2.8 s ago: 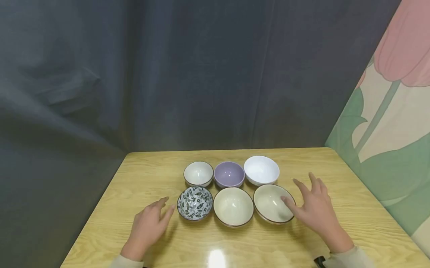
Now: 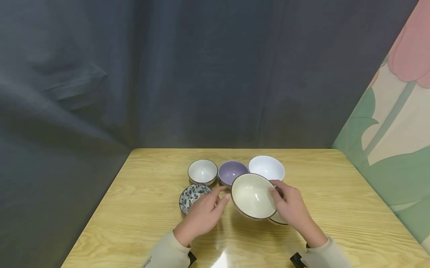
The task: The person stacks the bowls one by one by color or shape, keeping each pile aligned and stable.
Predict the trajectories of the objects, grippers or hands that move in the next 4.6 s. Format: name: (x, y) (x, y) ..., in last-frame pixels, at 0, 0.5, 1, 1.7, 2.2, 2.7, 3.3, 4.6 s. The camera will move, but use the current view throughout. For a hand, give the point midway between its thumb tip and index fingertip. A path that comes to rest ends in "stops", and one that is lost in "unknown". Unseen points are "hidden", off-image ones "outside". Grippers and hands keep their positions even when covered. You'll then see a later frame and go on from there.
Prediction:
cream bowl with brown rim: (254, 197) (269, 195) (278, 198) (280, 200) (281, 201) (277, 203) (274, 204) (273, 203)
left hand: (233, 190) (242, 187) (250, 188) (260, 193) (265, 196) (267, 202) (262, 200) (259, 198)
right hand: (273, 186) (289, 187) (298, 190) (301, 192) (302, 194) (300, 196) (296, 198) (295, 199)

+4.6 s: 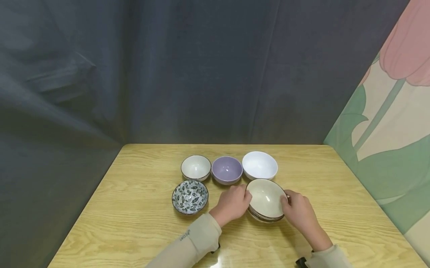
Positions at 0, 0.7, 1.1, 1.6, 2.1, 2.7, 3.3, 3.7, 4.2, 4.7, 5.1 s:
right hand: (287, 195) (286, 194) (286, 194) (286, 194) (286, 195) (287, 196) (287, 194) (287, 195) (284, 188) (285, 163) (279, 166)

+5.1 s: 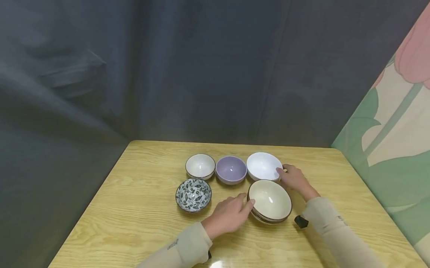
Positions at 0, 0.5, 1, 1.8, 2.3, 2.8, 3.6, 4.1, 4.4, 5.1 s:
large plain white bowl: (264, 167) (265, 167) (271, 168) (280, 163) (282, 171) (280, 181) (277, 193) (275, 196) stops
right hand: (284, 168) (285, 168) (291, 170) (302, 166) (305, 170) (304, 179) (301, 189) (298, 192) (296, 193) (295, 193)

